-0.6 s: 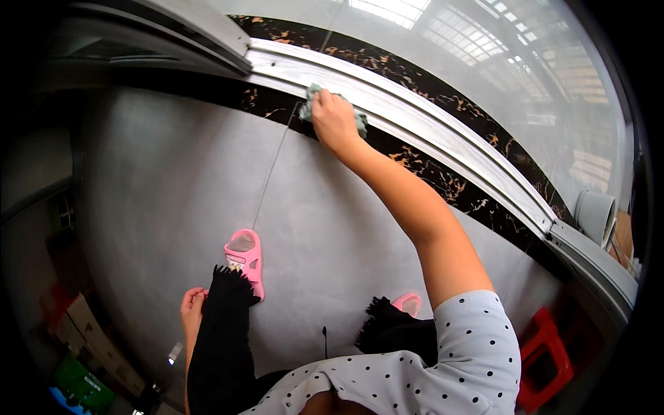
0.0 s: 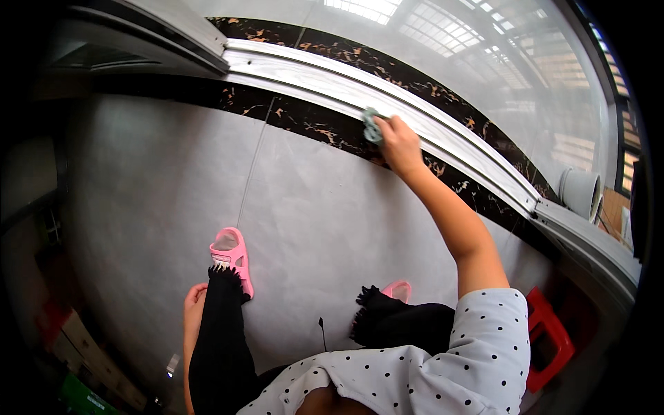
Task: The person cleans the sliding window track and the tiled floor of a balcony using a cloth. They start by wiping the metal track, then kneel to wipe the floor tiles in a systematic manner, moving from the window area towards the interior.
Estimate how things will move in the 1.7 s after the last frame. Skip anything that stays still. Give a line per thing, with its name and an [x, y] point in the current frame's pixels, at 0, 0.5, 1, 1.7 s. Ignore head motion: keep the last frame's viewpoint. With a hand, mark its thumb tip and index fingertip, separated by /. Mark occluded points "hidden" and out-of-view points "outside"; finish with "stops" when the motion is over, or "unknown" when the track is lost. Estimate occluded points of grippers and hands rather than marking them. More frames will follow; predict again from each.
grey-green cleaning cloth: [376, 128] [491, 228] [350, 159] [464, 270]
left hand: [207, 289]/[209, 285] [216, 278]/[216, 273] unknown
right hand: [385, 132]/[377, 121] [493, 216]/[499, 212] [346, 159]/[347, 154] [461, 261]/[466, 264]

